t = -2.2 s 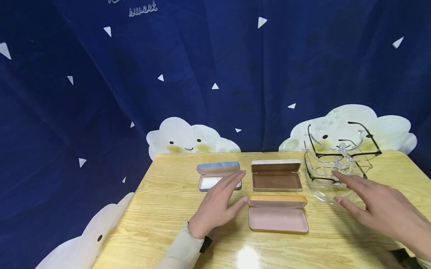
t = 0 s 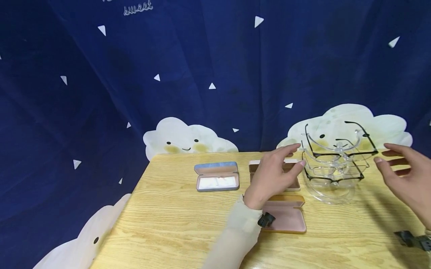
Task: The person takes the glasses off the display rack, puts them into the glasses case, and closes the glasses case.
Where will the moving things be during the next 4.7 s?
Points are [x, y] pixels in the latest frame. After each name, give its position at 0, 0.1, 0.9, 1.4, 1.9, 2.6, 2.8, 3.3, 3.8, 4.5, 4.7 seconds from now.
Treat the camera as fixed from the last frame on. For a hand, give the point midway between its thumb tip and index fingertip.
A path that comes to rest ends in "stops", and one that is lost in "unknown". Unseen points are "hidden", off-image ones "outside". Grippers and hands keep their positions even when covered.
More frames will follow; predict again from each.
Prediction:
black half-rim glasses: [344, 154] [344, 154] [344, 154] [345, 154] [344, 154] [346, 154] [346, 153] [336, 157] [319, 161] [298, 164] [288, 165]
left hand: [305, 153] [307, 152] [313, 153] [317, 154] [320, 155] [320, 154] [320, 153] [309, 153] [292, 151] [272, 156] [265, 158]
right hand: [381, 150] [382, 150] [377, 150] [376, 149] [376, 149] [378, 150] [379, 149] [368, 153] [351, 158] [323, 160] [315, 161]

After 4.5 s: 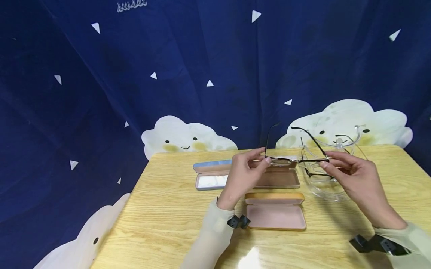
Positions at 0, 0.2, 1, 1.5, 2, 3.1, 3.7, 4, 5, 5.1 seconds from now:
black half-rim glasses: [297, 161] [288, 163] [276, 166] stops
left hand: [271, 154] [264, 156] [253, 161] stops
right hand: [323, 158] [315, 159] [302, 161] [302, 162] [301, 163] [301, 165] stops

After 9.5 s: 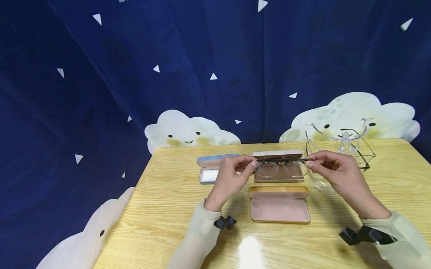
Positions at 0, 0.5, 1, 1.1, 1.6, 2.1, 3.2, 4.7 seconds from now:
black half-rim glasses: [281, 164] [281, 164] [281, 164] [280, 164] [281, 172] [278, 186] [279, 202] [277, 207]
left hand: [259, 163] [259, 164] [259, 164] [259, 164] [258, 173] [254, 188] [257, 202] [255, 205]
right hand: [308, 162] [307, 163] [306, 162] [306, 163] [307, 171] [305, 184] [304, 201] [301, 205]

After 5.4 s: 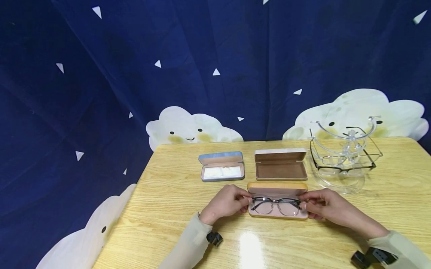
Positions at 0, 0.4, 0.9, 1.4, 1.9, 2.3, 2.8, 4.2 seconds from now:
left hand: [254, 200] [249, 196] [250, 185] [252, 187] [252, 191] [251, 193] [252, 200] [253, 196]
right hand: [301, 203] [306, 203] [305, 188] [302, 189] [302, 191] [303, 192] [303, 200] [303, 201]

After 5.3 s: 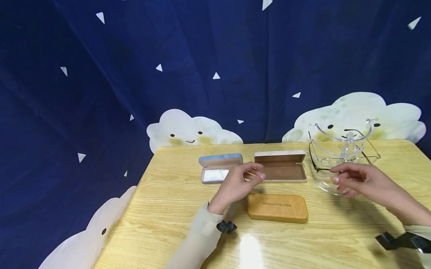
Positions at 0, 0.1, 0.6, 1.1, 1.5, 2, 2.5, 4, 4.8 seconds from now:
thin metal-frame glasses: [349, 158] [349, 158] [349, 158] [349, 158] [349, 158] [349, 158] [349, 159] [357, 165] [375, 171]
left hand: [266, 173] [270, 171] [287, 165] [302, 160] [310, 157] [318, 155] [322, 158] [326, 160] [337, 164]
right hand: [332, 175] [336, 173] [351, 164] [377, 152] [386, 149] [378, 150] [375, 154] [379, 158] [406, 159]

